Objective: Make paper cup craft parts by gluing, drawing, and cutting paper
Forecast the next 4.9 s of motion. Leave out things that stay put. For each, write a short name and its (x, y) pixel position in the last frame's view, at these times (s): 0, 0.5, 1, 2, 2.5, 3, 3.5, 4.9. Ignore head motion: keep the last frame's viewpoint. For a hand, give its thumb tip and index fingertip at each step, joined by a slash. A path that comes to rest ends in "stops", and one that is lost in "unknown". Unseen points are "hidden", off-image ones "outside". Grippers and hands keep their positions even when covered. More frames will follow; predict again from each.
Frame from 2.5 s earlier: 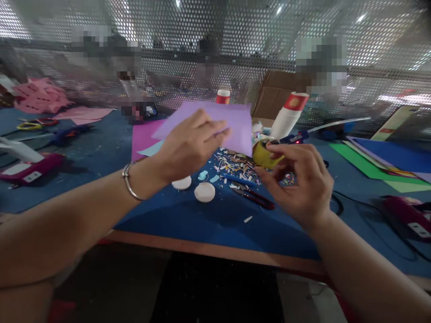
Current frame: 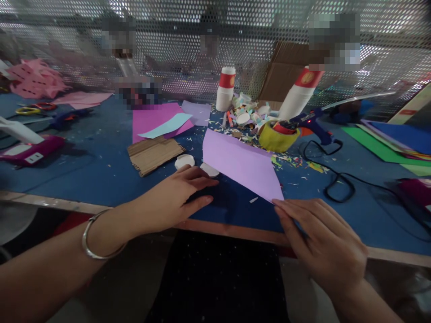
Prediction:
large lavender paper sheet: (241, 164) (235, 174) (232, 177) (232, 173) (231, 174) (232, 172) stops
left hand: (211, 197)/(219, 184) (183, 155)/(190, 153) (223, 222)/(229, 211) (230, 206)/(224, 208) (219, 203)/(216, 208) (217, 202)/(199, 202) (218, 203)/(205, 197) (259, 215)/(253, 214)
right hand: (278, 210)/(272, 204) (272, 217)/(262, 210) (263, 220)/(254, 219) (255, 207)/(259, 216) (253, 206)/(260, 217) (257, 205)/(263, 218) (264, 205)/(270, 219) (267, 205)/(276, 220)

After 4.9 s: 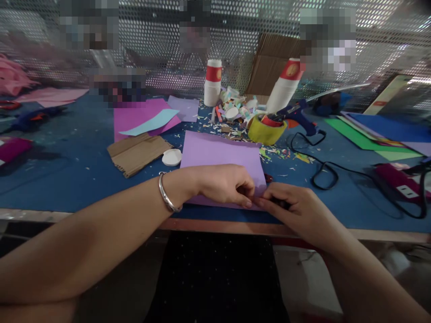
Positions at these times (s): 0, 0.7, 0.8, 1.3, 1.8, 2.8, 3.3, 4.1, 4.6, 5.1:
left hand: (251, 209)/(245, 209) (255, 209)/(249, 209) (254, 207)/(250, 208) (257, 208)/(247, 206) (264, 204)/(248, 193) (230, 202)/(248, 209) (228, 205)/(246, 215) (165, 201)/(191, 204) (239, 249)/(246, 211) (195, 232)/(209, 208)
right hand: (258, 199)/(267, 213) (265, 199)/(265, 207) (266, 200)/(263, 203) (270, 200)/(268, 205) (266, 200)/(267, 207) (270, 212)/(261, 203) (262, 226)/(255, 210) (262, 227)/(253, 206) (254, 226)/(251, 210) (258, 225)/(251, 208)

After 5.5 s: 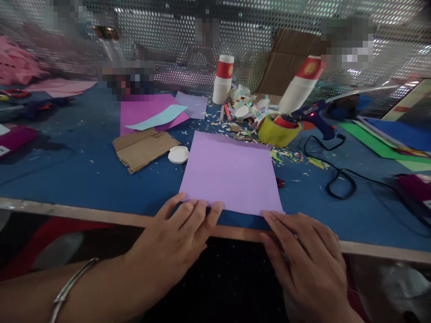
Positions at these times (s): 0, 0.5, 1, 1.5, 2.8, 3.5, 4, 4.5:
large lavender paper sheet: (232, 170) (230, 170) (229, 173) (230, 173) (152, 64) (158, 32) (166, 46) (180, 54)
dark red thread snips: (279, 183) (279, 183) (279, 183) (279, 183) (279, 183) (249, 169) (247, 174) (243, 147)
left hand: (204, 231)/(221, 205) (211, 222)/(237, 207) (183, 231)/(191, 204) (172, 231)/(171, 220) (160, 140)/(165, 134) (191, 93)/(177, 84) (203, 102)/(192, 92) (216, 110)/(209, 108)
right hand: (266, 232)/(263, 213) (264, 231)/(258, 214) (284, 232)/(277, 218) (288, 234)/(282, 221) (290, 192)/(289, 188) (256, 171)/(256, 173) (252, 174)/(252, 174) (242, 139)/(250, 154)

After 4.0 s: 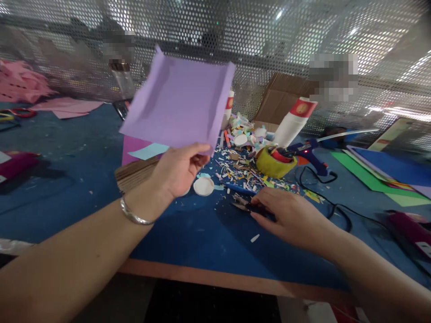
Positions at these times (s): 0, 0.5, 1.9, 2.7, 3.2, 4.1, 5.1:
large lavender paper sheet: (182, 103) (193, 107) (180, 118) (182, 126) (181, 114) (196, 131) (180, 104)
dark red thread snips: (249, 207) (247, 185) (240, 177) (243, 178) (244, 179) (253, 177) (255, 178)
left hand: (211, 146)/(201, 139) (222, 152)/(216, 152) (218, 152)/(214, 149) (218, 152)/(213, 148) (226, 159)/(223, 158) (238, 166)/(239, 166) (236, 158)/(232, 158)
right hand: (255, 211)/(254, 209) (246, 181)/(254, 196) (240, 172)/(240, 186) (249, 166)/(240, 191) (246, 162)/(236, 182) (258, 165)/(244, 190) (259, 164)/(242, 189)

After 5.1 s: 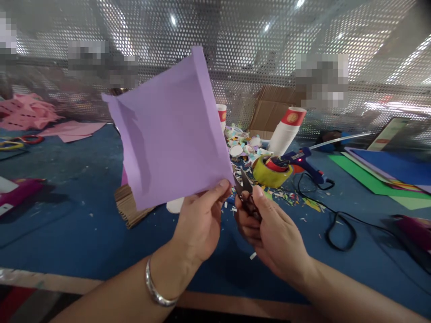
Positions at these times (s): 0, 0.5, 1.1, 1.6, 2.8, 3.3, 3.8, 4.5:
large lavender paper sheet: (172, 133) (225, 135) (219, 122) (284, 57) (186, 140) (226, 134) (213, 123) (167, 149)
dark red thread snips: (247, 196) (300, 167) (291, 169) (290, 182) (264, 190) (281, 183) (281, 183) (250, 199)
left hand: (228, 178)/(223, 179) (209, 182)/(207, 179) (181, 127)/(210, 137) (278, 193)/(269, 173) (233, 152)/(233, 162) unknown
right hand: (249, 184)/(236, 208) (280, 170)/(283, 166) (273, 173)/(281, 180) (274, 187)/(279, 199) (271, 179)/(253, 193) (271, 180)/(272, 199) (260, 183)/(269, 189) (248, 188)/(246, 203)

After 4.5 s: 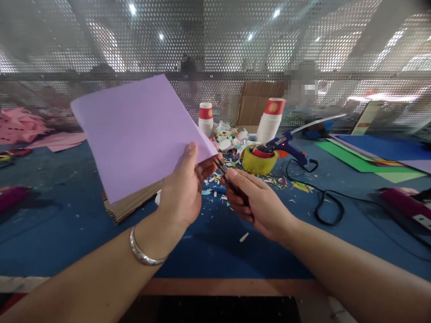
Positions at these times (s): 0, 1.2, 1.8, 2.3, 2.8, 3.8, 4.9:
large lavender paper sheet: (141, 135) hidden (150, 151) (156, 145) (170, 144) (157, 115) (174, 131)
dark red thread snips: (230, 179) (230, 169) (230, 166) (233, 165) (231, 169) (231, 171) (235, 171)
right hand: (226, 167)/(227, 185) (226, 166)/(233, 185) (228, 165)/(234, 182) (230, 164)/(236, 182) (230, 160)/(233, 179) (227, 162)/(231, 180) (231, 161)/(235, 181)

